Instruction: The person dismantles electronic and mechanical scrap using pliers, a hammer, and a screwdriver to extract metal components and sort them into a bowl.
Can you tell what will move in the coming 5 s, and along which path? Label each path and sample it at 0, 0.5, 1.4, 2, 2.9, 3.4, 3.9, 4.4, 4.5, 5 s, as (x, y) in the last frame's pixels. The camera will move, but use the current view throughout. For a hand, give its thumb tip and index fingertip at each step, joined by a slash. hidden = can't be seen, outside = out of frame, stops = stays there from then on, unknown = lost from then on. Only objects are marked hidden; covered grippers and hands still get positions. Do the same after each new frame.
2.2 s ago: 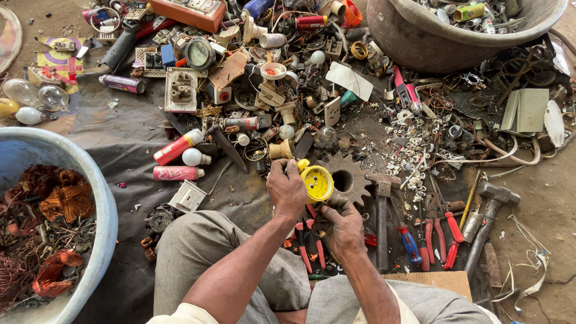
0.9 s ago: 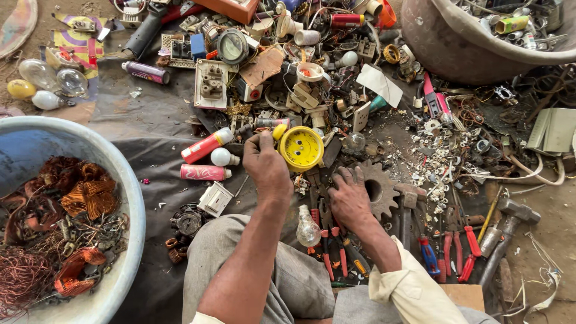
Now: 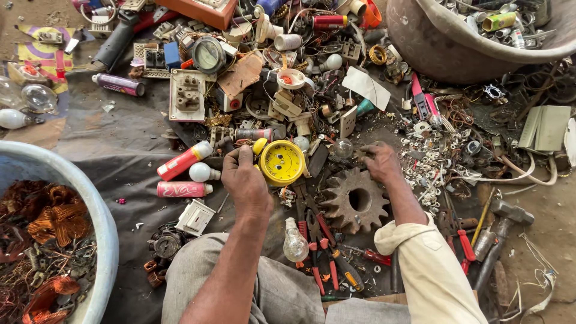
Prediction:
yellow alarm clock casing: (281, 162) (325, 192) (353, 207) (349, 192) (352, 198) (354, 199) (323, 202) (330, 254) (325, 251) (324, 199)
rusty hammer with steel handle: hidden hidden (413, 249) (435, 260) outside outside (418, 268) outside stops
black clock mechanism with wires: hidden hidden hidden hidden hidden hidden (324, 205) (328, 257) (323, 254) (346, 258)
left hand: (242, 145)/(247, 146) (305, 163)/(310, 165) (325, 198)/(332, 195) (321, 206)/(325, 205) (323, 208)/(325, 206) (324, 207)/(329, 205) (307, 172)/(312, 164) (339, 217)/(346, 211) (340, 217)/(345, 212) (319, 170)/(327, 166)
right hand: (361, 159)/(361, 152) (358, 223)/(364, 205) (392, 233)/(390, 235) (392, 252)/(411, 237) (456, 305)/(471, 283) (507, 286)/(503, 263) (387, 236)/(380, 237) (334, 268)/(348, 223) (321, 267)/(330, 232) (360, 259)/(341, 231)

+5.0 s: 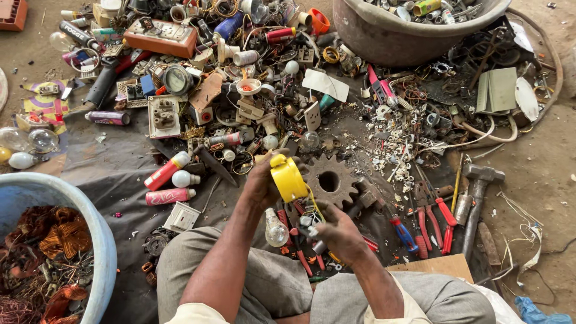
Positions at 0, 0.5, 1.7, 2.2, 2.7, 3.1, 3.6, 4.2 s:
yellow alarm clock casing: (289, 179) (274, 181) (260, 189) (266, 192) (293, 185) (301, 197) (300, 192) (309, 203)
black clock mechanism with wires: (311, 225) (314, 217) (329, 218) (329, 220) (321, 220) (319, 227) (330, 212) (329, 218)
left hand: (278, 154)/(287, 151) (255, 156)/(268, 155) (265, 158)/(281, 166) (258, 169)/(277, 161) (277, 155)/(289, 163) (288, 159)/(296, 169) (280, 157)/(291, 166) (292, 168)/(314, 186)
right hand: (320, 221)/(307, 204) (305, 226)/(315, 206) (314, 233)/(334, 197) (315, 235)/(332, 199) (308, 234)/(326, 199) (306, 238)/(329, 187) (336, 218)/(334, 191) (312, 228)/(332, 193)

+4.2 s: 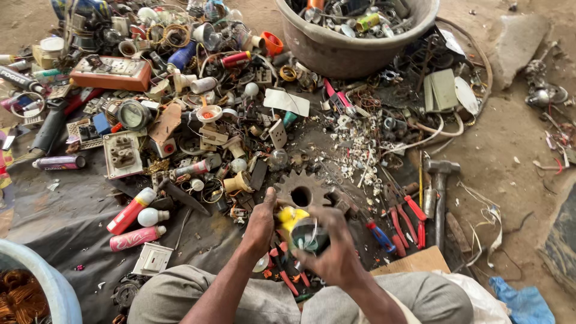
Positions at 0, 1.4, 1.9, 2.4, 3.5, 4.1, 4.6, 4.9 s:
yellow alarm clock casing: (292, 219) (456, 59) stops
small dark scrap component: hidden hidden hidden hidden (243, 98) (283, 193) (361, 198) (409, 165)
left hand: (268, 190)/(292, 204) (275, 201)/(261, 185) (265, 199)/(243, 194) (244, 183)/(222, 165) (268, 106)/(253, 83) (272, 173)/(282, 174) (255, 211)/(252, 204) (263, 199)/(250, 194)
right hand: (294, 248)/(309, 210) (314, 236)/(326, 233) (568, 222)/(543, 171) (361, 288)/(348, 236) (318, 278)/(301, 250) (313, 236)/(321, 196) (353, 213)/(353, 199) (418, 158)/(428, 142)

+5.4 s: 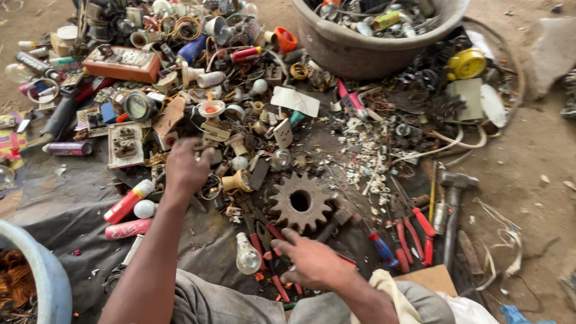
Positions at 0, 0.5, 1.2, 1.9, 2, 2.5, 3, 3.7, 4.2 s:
grey metal housing with hole: hidden hidden hidden (191, 122) (191, 136) (274, 227) (295, 231) hidden hidden
white lamp holder with orange centre: (212, 110) (212, 112) (157, 154) (153, 148) stops
left hand: (212, 150)/(201, 140) (235, 129)/(242, 110) (151, 178)/(150, 179) (185, 121)/(182, 113) (184, 136)/(181, 124) (257, 215)/(269, 222) (249, 211)/(268, 229) (258, 196)/(258, 207) (234, 193)/(229, 196)
right hand: (284, 281)/(275, 240) (290, 271)/(282, 238) (292, 275)/(285, 240) (289, 270)/(282, 235) (290, 271)/(284, 237) (279, 247)/(280, 207) (294, 228)/(293, 228) (551, 204)/outside (265, 263)/(263, 238)

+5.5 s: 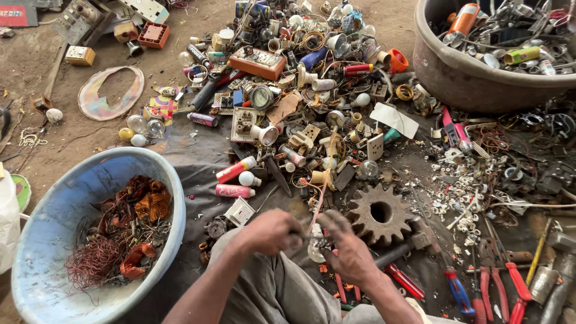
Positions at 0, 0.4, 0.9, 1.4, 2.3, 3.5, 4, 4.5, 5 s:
yellow braided cord: (322, 193) (321, 198) (320, 197) (341, 263) (443, 219) (523, 153) stops
flat grey metal plate: (292, 236) (288, 281) (283, 209) (275, 172) (242, 165) hidden hidden hidden hidden
dark pointed iron tool: (277, 175) (277, 175) (277, 175) (277, 175) (277, 175) (277, 175) (277, 175) (279, 175) (286, 205)
left hand: (298, 245)/(296, 241) (275, 276)/(272, 271) (269, 217)/(272, 222) (263, 179)/(268, 183) (236, 179)/(240, 179) (185, 206)/(175, 194) (265, 142)/(250, 145) (273, 155)/(263, 156) (270, 206)/(267, 207)
right hand: (323, 251)/(318, 216) (318, 263)/(322, 265) (327, 237)/(333, 239) (350, 239)/(343, 240) (441, 235)/(436, 225) (366, 278)/(361, 249) (351, 278)/(347, 250) (344, 275)/(335, 246) (344, 278)/(337, 249)

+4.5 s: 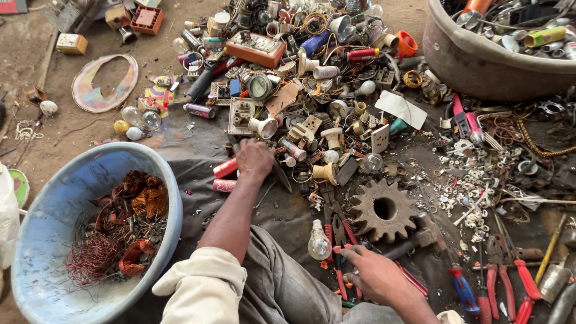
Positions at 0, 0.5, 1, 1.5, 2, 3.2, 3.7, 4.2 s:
rusty hammer with steel handle: (408, 246) (408, 246) (408, 246) (408, 246) (408, 246) (408, 246) (399, 265) (429, 268)
dark pointed iron tool: (279, 172) (286, 205) stops
small grey and red can: (293, 149) (293, 149) (294, 138) (299, 143) (287, 122) stops
small thin metal fitting: hidden hidden hidden hidden (272, 134) (374, 208) (364, 200) (364, 198)
left hand: (273, 151)/(262, 151) (270, 204)/(267, 204) (280, 130)/(279, 127) (283, 166)/(279, 165) (274, 133)/(273, 133) (360, 211)/(358, 216) (354, 204)/(355, 216) (348, 211)/(346, 214)
right hand: (346, 278)/(337, 247) (346, 282)/(339, 250) (347, 282)/(341, 254) (347, 283)/(341, 254) (347, 281)/(340, 253) (414, 215)/(411, 209) (398, 255)/(405, 261) (425, 256)/(421, 259)

